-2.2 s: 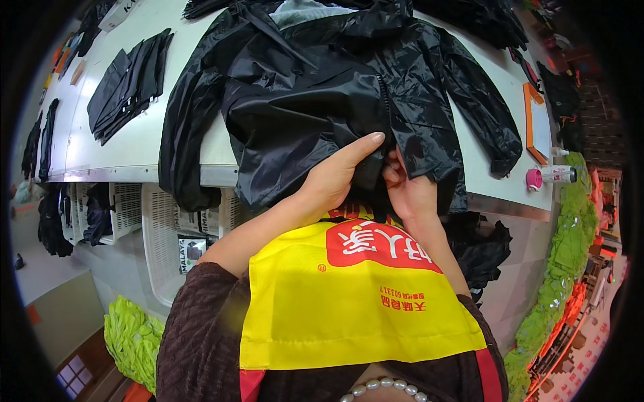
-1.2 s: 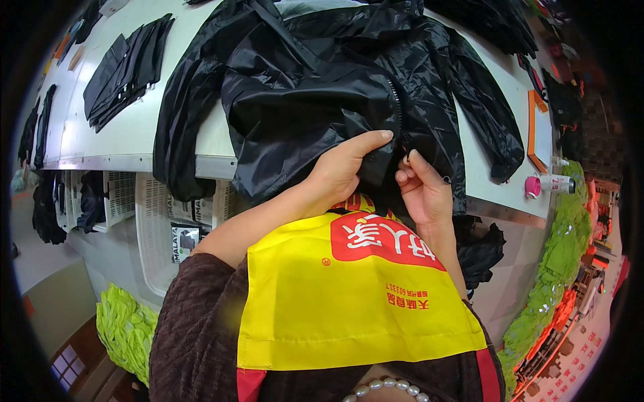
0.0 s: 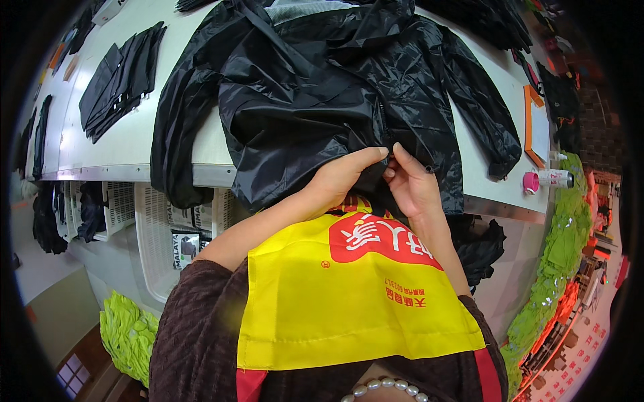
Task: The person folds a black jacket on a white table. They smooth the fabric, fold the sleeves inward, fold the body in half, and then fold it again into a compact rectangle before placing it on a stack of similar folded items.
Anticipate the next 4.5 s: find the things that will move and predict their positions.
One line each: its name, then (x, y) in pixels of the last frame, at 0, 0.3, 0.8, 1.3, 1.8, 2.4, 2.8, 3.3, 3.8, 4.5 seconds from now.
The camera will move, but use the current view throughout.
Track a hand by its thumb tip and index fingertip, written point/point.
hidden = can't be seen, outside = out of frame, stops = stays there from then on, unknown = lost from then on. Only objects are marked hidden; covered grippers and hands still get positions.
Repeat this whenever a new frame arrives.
black jacket: (340, 98) (341, 97) (341, 94) (352, 94) (355, 96) (294, 116) (324, 115) (329, 92) (331, 116) (323, 103)
left hand: (380, 148)/(389, 157) (381, 148)/(390, 153) (373, 149)/(383, 160) (368, 156)/(376, 160) (354, 183)/(342, 199) (208, 85)/(200, 84) (219, 97)/(214, 89) (143, 146)/(146, 138) (161, 133)/(169, 135) (161, 105)/(173, 109)
right hand: (398, 147)/(396, 146) (393, 149)/(396, 145) (393, 152)/(383, 158) (387, 159)/(379, 143) (474, 98)/(491, 82) (446, 274)/(445, 271) (469, 124)/(472, 124) (462, 70)/(462, 62) (468, 77)/(473, 50) (463, 118)/(458, 110)

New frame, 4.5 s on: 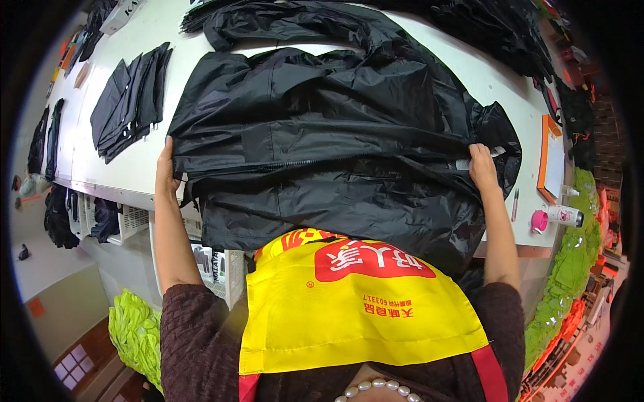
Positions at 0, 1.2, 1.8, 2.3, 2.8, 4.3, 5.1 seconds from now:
black jacket: (332, 146) (298, 145) (345, 141) (357, 136) (332, 123) (371, 110) (368, 111)
left hand: (169, 138)/(182, 140) (188, 176)/(196, 178) (188, 174)/(190, 179) (185, 156)/(176, 163) (208, 56)/(188, 67) (408, 117)/(408, 104) (402, 113)/(399, 108)
right hand: (476, 157)/(472, 149) (262, 176)/(260, 167) (348, 144)/(353, 142) (494, 127)/(496, 129) (433, 67)/(448, 61) (490, 146)/(491, 141) (481, 127)/(481, 124)

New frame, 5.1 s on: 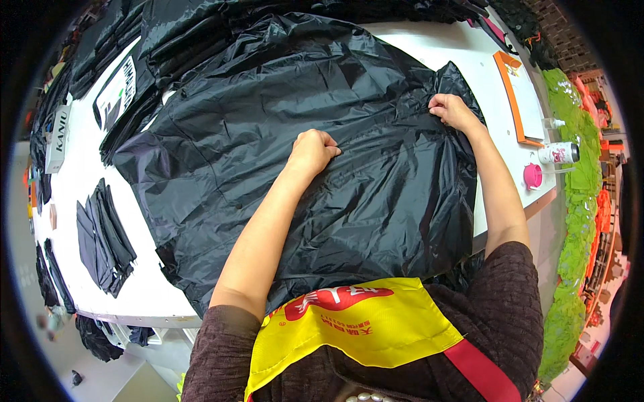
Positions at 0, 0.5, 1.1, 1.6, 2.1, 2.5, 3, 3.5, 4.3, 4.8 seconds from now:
black jacket: (307, 156) (324, 155) (292, 169) (267, 189) (255, 188) (254, 189) (270, 206) (307, 202) (252, 229) (222, 279)
left hand: (336, 153)/(332, 147) (337, 151)/(327, 147) (338, 150)/(330, 142) (175, 247)/(173, 246) (174, 245)/(173, 243) (175, 244)/(172, 247) (163, 269)/(163, 266) (183, 315)/(187, 311) (282, 304)/(268, 289) outside/(166, 400)
right hand: (432, 112)/(432, 108) (431, 115)/(430, 109) (437, 103)/(436, 95) (243, 204)/(241, 195) (247, 200)/(248, 192) (248, 200)/(251, 191) (334, 192)/(333, 175) (470, 203)/(471, 199) (357, 373)/(332, 359) (313, 190)/(338, 160)

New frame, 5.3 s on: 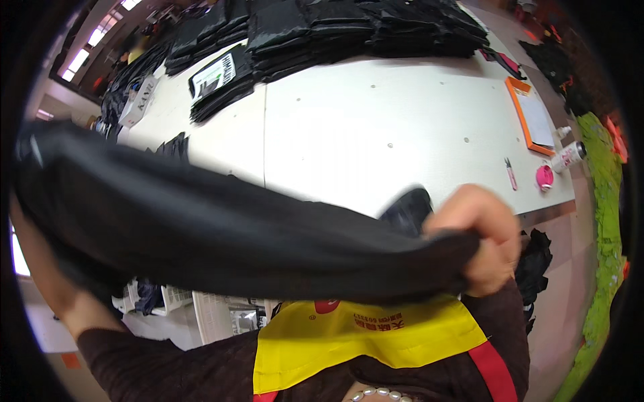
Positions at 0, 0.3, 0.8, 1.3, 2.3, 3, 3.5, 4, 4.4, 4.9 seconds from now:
black jacket: (247, 231) (330, 142) (357, 165) (340, 158) (359, 157) (361, 164) (354, 171) (358, 174) (368, 179) (373, 176)
left hand: (47, 139)/(44, 132) outside (283, 205)/(260, 187) (254, 200)/(235, 193) (297, 207)/(289, 189) (375, 213)/(376, 191) (402, 250)/(415, 223) (398, 234)/(402, 221) (389, 186)/(383, 158) (388, 185)/(382, 156)
right hand: (452, 263)/(424, 219) (492, 192)/(483, 181) (500, 188)/(509, 179) (413, 144)/(429, 113) (468, 271)/(480, 258) (486, 296)/(482, 283) (479, 245)/(464, 243) (490, 266)/(491, 269) (476, 193)/(482, 202) (490, 206)/(492, 215)

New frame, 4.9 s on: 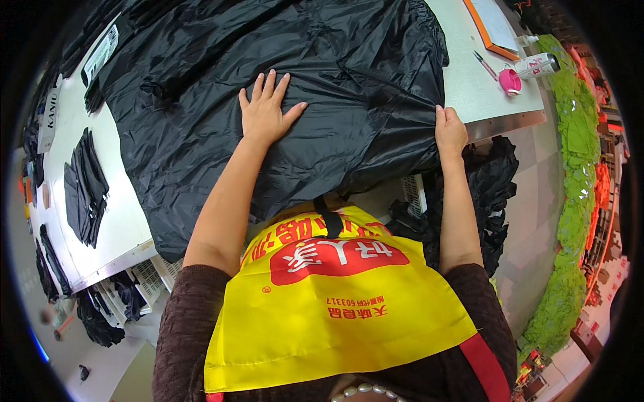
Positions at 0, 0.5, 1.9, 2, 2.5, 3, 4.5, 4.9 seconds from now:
black jacket: (282, 100) (281, 107) (277, 89) (269, 98) (248, 109) (256, 116) (247, 88) (263, 92)
left hand: (302, 104)/(287, 74) (301, 105)/(287, 75) (260, 88)/(247, 67) (238, 94)/(229, 78) (158, 230)/(160, 238) (194, 202)/(183, 191) (147, 165)/(140, 163) (124, 223)/(118, 207)
right hand: (439, 107)/(444, 117) (366, 158)/(369, 132) (439, 98)/(459, 93) (440, 104)/(457, 99) (437, 117)/(449, 121) (408, 178)/(396, 179) (324, 179)/(306, 162) (410, 65)/(411, 58)

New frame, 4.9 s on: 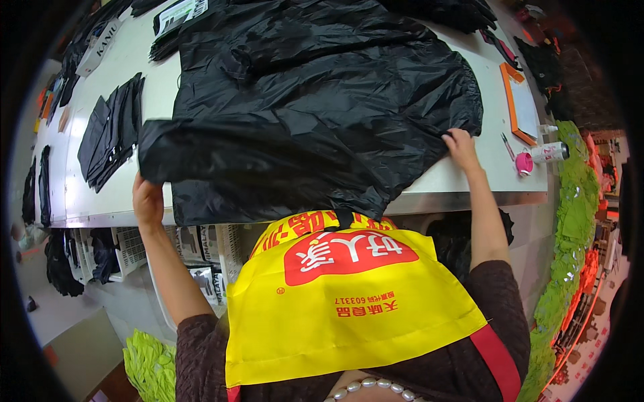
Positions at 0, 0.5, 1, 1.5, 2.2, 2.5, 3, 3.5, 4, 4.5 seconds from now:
black jacket: (322, 116) (311, 116) (307, 108) (320, 108) (326, 109) (321, 113) (321, 113) (314, 115) (317, 126) (320, 122)
left hand: (153, 180)/(153, 162) (159, 179)/(175, 179) (171, 181)/(173, 183) (185, 149)/(175, 151) (216, 3)/(220, 7) (232, 33)/(208, 24) (204, 190)/(196, 170) (201, 230)/(198, 199) (173, 246)/(175, 236) (186, 158)/(176, 151)
right hand: (449, 132)/(451, 126) (385, 162)/(393, 127) (374, 192)/(384, 148) (392, 163)/(396, 142) (422, 133)/(432, 114) (402, 130)/(410, 106) (415, 162)/(406, 134) (422, 163)/(405, 147) (439, 194)/(419, 182) (422, 152)/(431, 157)

